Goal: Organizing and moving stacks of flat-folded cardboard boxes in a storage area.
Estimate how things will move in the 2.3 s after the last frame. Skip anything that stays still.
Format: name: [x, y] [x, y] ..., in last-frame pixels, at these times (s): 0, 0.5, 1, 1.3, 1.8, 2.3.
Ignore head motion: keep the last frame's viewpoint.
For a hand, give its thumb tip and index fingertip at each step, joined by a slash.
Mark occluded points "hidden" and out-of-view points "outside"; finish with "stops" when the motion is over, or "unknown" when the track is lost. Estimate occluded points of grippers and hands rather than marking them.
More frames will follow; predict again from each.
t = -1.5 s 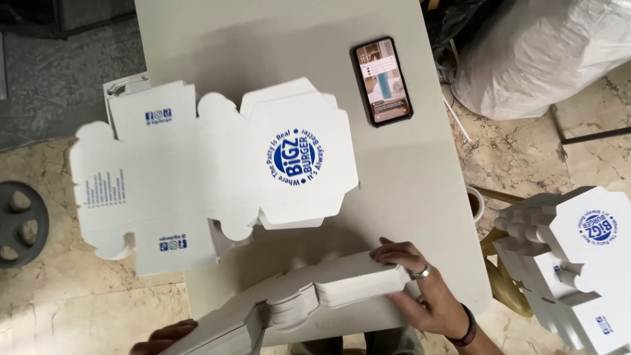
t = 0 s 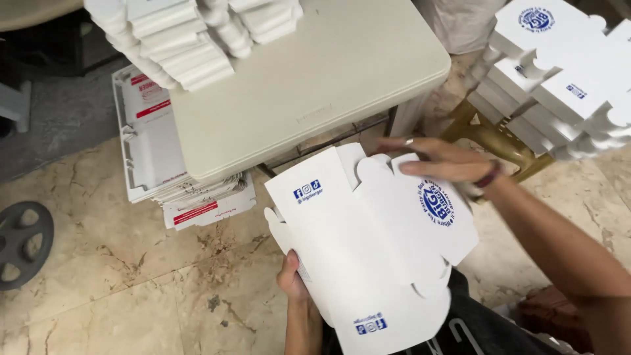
stack of flat white burger boxes with blue logo: [370, 239] [347, 234] [356, 254] [347, 259] [348, 251] [345, 242]
left hand: [292, 248]/[304, 221] [263, 247]/[231, 238] [310, 213]/[330, 214] [312, 207]/[316, 228] [319, 207]/[324, 218] [332, 212]/[328, 225]
right hand: [400, 170]/[383, 147] [329, 196]/[362, 194] [319, 247]/[346, 230] [317, 241]/[343, 233] [326, 239]/[344, 230] [337, 239]/[358, 223]

